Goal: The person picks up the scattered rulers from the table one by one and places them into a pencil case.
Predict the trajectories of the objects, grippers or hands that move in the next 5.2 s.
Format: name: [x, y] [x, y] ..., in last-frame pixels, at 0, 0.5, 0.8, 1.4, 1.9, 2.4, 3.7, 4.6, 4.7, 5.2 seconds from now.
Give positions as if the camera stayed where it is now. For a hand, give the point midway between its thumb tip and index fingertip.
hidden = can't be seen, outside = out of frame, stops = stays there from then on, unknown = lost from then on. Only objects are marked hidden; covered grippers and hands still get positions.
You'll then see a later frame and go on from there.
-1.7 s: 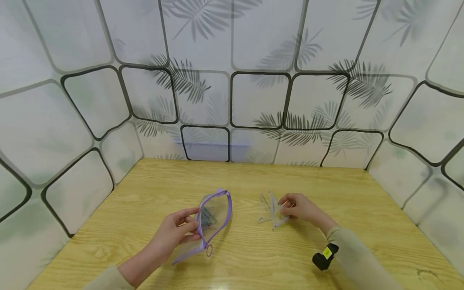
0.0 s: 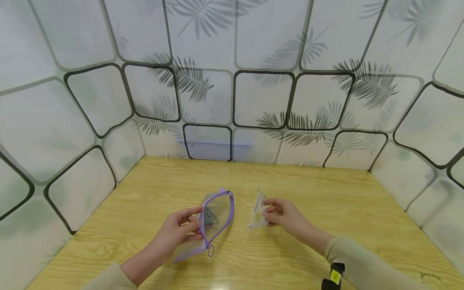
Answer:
clear triangle ruler: [259, 213] [250, 215] [247, 219] [239, 224] [232, 221] [226, 218] [219, 218] hidden hidden hidden
right hand: [263, 209] [255, 209] [251, 212] [243, 213] [237, 213] [232, 210] [224, 213] [229, 212] [231, 212] [239, 210]

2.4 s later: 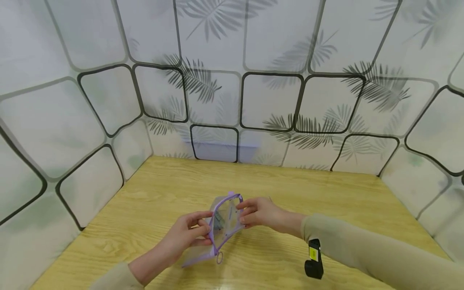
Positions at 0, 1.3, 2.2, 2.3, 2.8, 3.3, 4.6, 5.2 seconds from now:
right hand: [238, 212] [229, 214] [235, 213] [237, 213] [245, 212] [254, 210] [269, 212] [272, 215]

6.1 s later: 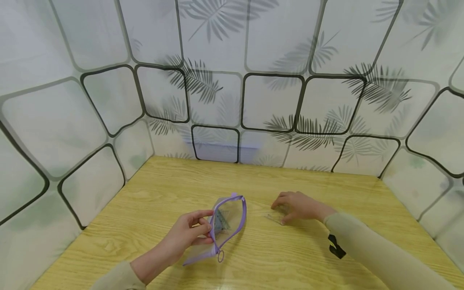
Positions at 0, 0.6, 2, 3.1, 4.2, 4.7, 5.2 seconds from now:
clear plastic protractor: [277, 214] [279, 213] [286, 216] [287, 219] [274, 219] [267, 219] [260, 219]
right hand: [275, 215] [277, 214] [283, 214] [284, 212] [272, 210] [266, 208] [261, 205]

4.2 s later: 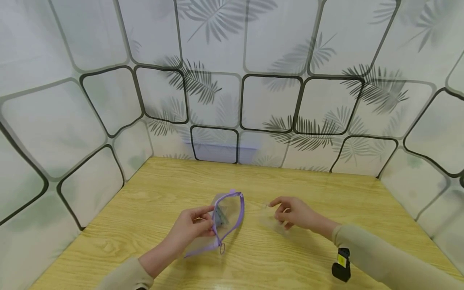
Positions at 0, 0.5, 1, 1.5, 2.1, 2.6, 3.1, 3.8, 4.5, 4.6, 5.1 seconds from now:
clear plastic protractor: [273, 219] [266, 219] [259, 219] [254, 217] [247, 216] [241, 214] [235, 212] [230, 212] hidden hidden hidden
right hand: [271, 210] [265, 208] [260, 206] [255, 204] [248, 203] [243, 202] [240, 198] [237, 199] [241, 198] stops

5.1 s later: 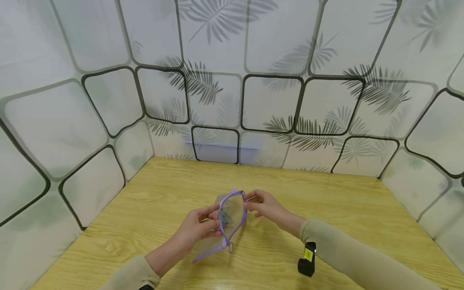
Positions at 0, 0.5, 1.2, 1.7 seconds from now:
left hand: [220, 214] [224, 216] [231, 225] [240, 225]
right hand: [244, 201] [246, 206] [262, 202] [284, 203]

